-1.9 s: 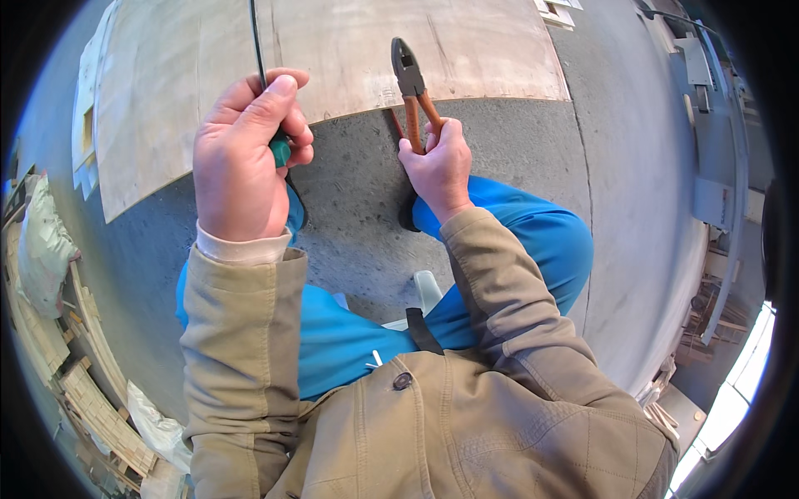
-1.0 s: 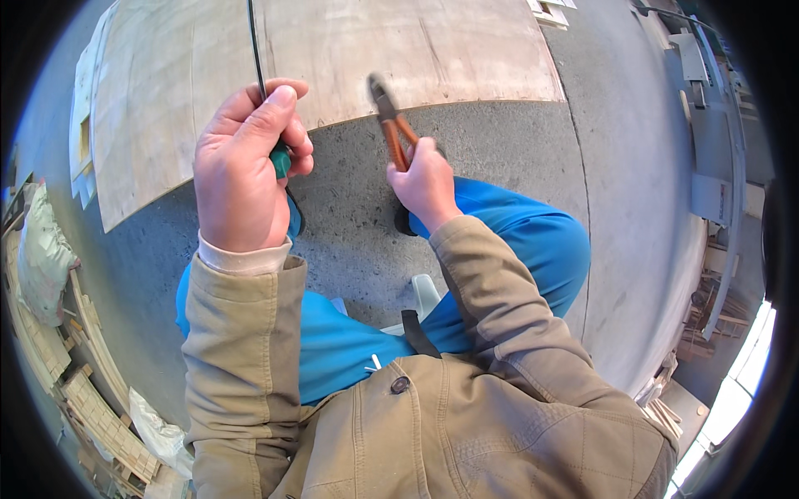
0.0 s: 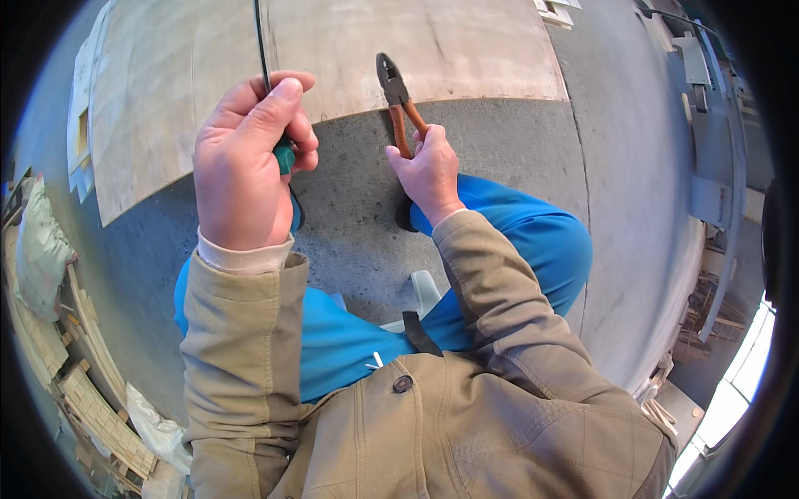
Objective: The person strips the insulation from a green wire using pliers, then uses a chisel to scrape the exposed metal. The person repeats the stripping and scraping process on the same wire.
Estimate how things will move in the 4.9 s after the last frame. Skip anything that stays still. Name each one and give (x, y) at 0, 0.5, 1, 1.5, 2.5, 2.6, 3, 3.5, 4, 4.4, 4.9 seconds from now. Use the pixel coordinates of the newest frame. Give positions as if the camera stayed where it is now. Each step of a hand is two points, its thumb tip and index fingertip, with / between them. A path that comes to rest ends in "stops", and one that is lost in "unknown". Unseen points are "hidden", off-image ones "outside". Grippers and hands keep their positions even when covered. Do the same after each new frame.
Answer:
orange-handled pliers: (398, 104) (396, 115) (389, 111) (406, 116) (391, 141) (391, 141) (390, 139) (415, 92) (391, 113) (384, 120) (419, 107)
right hand: (391, 152)/(419, 141) (387, 155)/(417, 143) (387, 154)/(417, 140) (402, 175)/(394, 159) (404, 182)/(387, 176) (406, 181)/(388, 176) (402, 183)/(383, 177) (416, 154)/(433, 113) (404, 158)/(422, 140) (401, 163)/(419, 145) (404, 153)/(428, 140)

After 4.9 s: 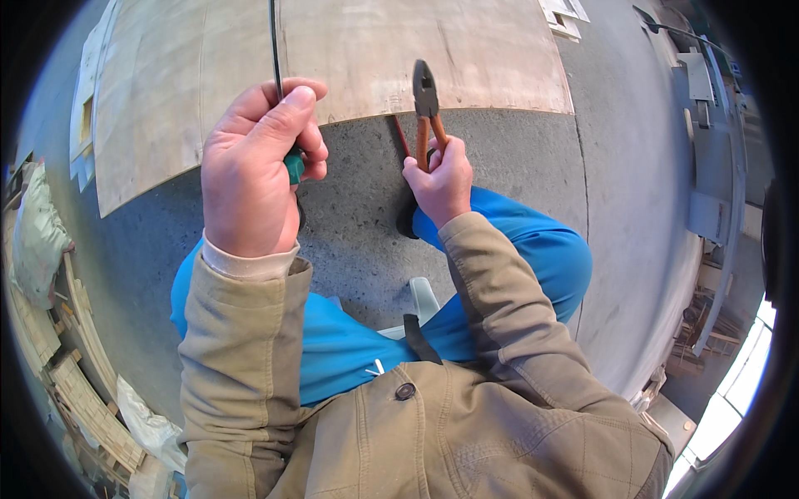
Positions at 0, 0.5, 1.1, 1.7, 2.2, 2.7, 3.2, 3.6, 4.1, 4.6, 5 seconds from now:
orange-handled pliers: (427, 115) (379, 108) (614, 162) (562, 159) (511, 147) (412, 142) (443, 146) (406, 138) (414, 170) (492, 148) (501, 145)
green-handled screwdriver: (280, 94) (277, 90) (367, 181) (371, 168) (377, 160) (378, 167) (380, 159) (383, 175) (356, 180) (368, 174) (379, 145)
left hand: (298, 88)/(318, 92) (294, 85)/(311, 88) (370, 183)/(380, 194) (376, 171)/(386, 181) (381, 163)/(392, 173) (386, 164)/(395, 177) (385, 163)/(394, 176) (387, 178)/(395, 189) (362, 182)/(371, 189) (375, 180)/(384, 194) (379, 155)/(374, 169)
right hand: (410, 160)/(434, 148) (386, 159)/(405, 142) (554, 199)/(569, 182) (521, 208)/(533, 191) (498, 202)/(513, 178) (440, 167)/(447, 154) (436, 152)/(448, 133) (438, 168)/(442, 156) (439, 213)/(449, 190) (477, 196)/(492, 186) (477, 191)/(487, 180)

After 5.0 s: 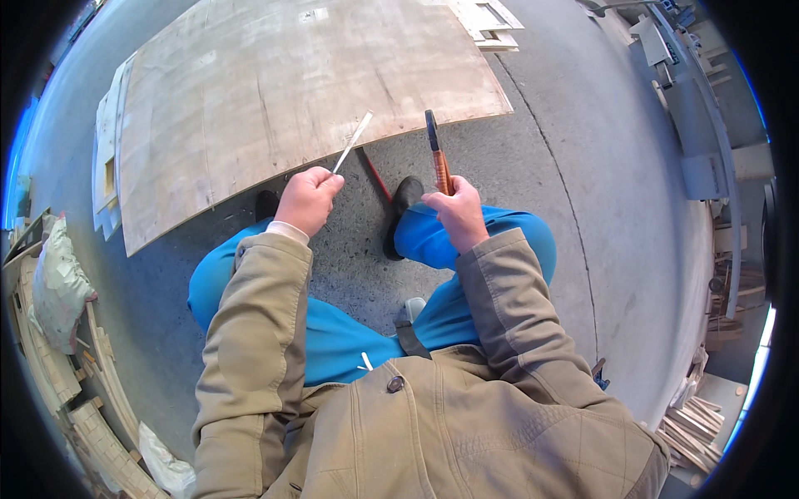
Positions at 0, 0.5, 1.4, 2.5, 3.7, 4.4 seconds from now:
orange-handled pliers: (437, 151) (418, 156) (417, 130) (417, 146) (413, 130) (383, 173)
green-handled screwdriver: (336, 170) (308, 136) (312, 139) (319, 140) stops
left hand: (337, 176)/(336, 188) (313, 144)/(310, 159) (312, 146)/(311, 153) (320, 148)/(316, 153) stops
right hand: (425, 192)/(436, 184) (444, 180)/(437, 160) (449, 131)/(440, 116) (448, 145)/(444, 131) (440, 139)/(443, 127) (386, 204)/(374, 203)

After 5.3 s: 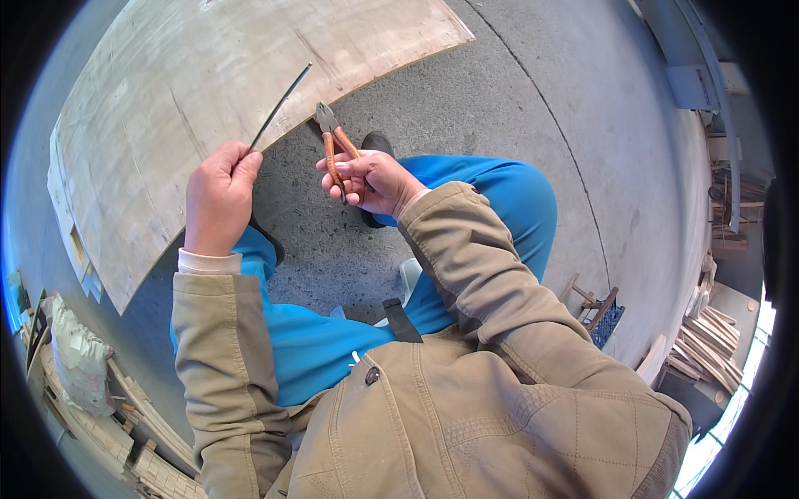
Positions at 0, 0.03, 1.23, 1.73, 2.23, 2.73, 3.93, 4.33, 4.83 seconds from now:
orange-handled pliers: (331, 130) (331, 130) (349, 116) (341, 110) (378, 55) (335, 98) (340, 111) (360, 80) (625, 150)
green-handled screwdriver: (252, 146) (252, 146) (247, 149) (211, 151) (200, 153) (195, 151) (199, 154) (208, 143) (301, 157)
left hand: (255, 155)/(252, 162) (255, 155)/(252, 162) (250, 157)/(248, 161) (216, 156)/(218, 164) (205, 157)/(210, 167) (201, 155)/(207, 165) (204, 158)/(210, 168) (212, 146)/(219, 159) (304, 162)/(316, 163)
right hand: (338, 165)/(325, 166) (338, 165)/(325, 166) (359, 167)/(353, 144) (361, 154)/(374, 135) (354, 121)/(376, 96) (345, 138)/(360, 112) (351, 148)/(368, 133) (357, 134)/(379, 117) (545, 142)/(555, 126)

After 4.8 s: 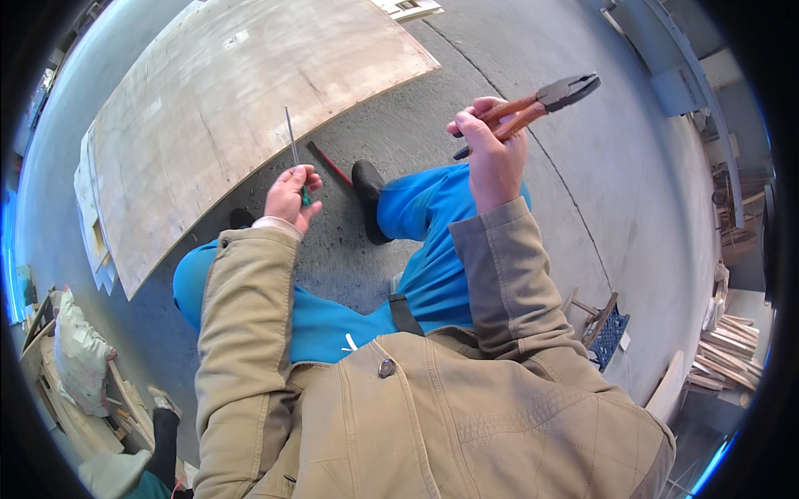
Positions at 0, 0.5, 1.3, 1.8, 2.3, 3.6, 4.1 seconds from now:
orange-handled pliers: (537, 104) (489, 100) (476, 100) (463, 100) (449, 104) (343, 132) (353, 137)
green-handled screwdriver: (296, 162) (322, 193) (331, 172) (336, 167) (334, 158) (347, 167) (345, 171)
left hand: (298, 166)/(308, 168) (327, 196)/(332, 196) (336, 174)/(342, 174) (342, 167)/(348, 169) (337, 157)/(348, 159) (356, 167)/(356, 166) (353, 170)/(357, 172)
right hand: (461, 111)/(473, 102) (439, 130)/(443, 123) (440, 134)/(440, 130) (431, 138)/(432, 136) (424, 146)/(430, 141) (367, 126)/(360, 112) (375, 131)/(370, 122)

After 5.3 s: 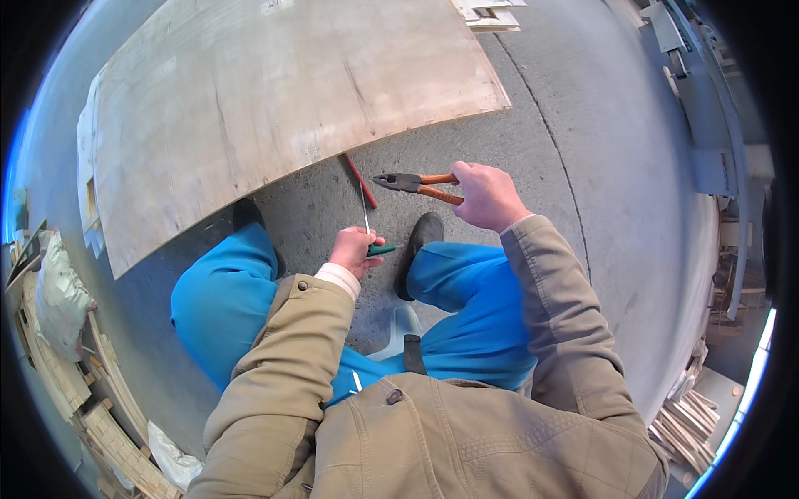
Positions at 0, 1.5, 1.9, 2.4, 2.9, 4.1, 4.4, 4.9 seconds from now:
orange-handled pliers: (419, 183) (435, 157) (540, 116) (541, 119) (511, 121) (386, 175) (360, 175) (348, 171)
green-handled screwdriver: (367, 228) (284, 206) (275, 199) (276, 190) (220, 213) (156, 186) (146, 165) (143, 165)
large plywood sheet: (275, 76) (275, 76) (275, 76) (232, 88) (257, 94) (218, 136) stops
left hand: (375, 235)/(375, 234) (305, 195)/(311, 193) (284, 177)/(294, 179) (284, 169)/(289, 175) (226, 192)/(231, 198) (167, 163)/(175, 158) (158, 140)/(171, 132) (157, 140)/(171, 133)
right hand: (458, 200)/(460, 183) (427, 206)/(434, 194) (508, 142)/(517, 141) (526, 122)/(523, 121) (495, 129)/(497, 134) (430, 186)/(431, 184) (398, 169)/(398, 164) (383, 164)/(380, 155)

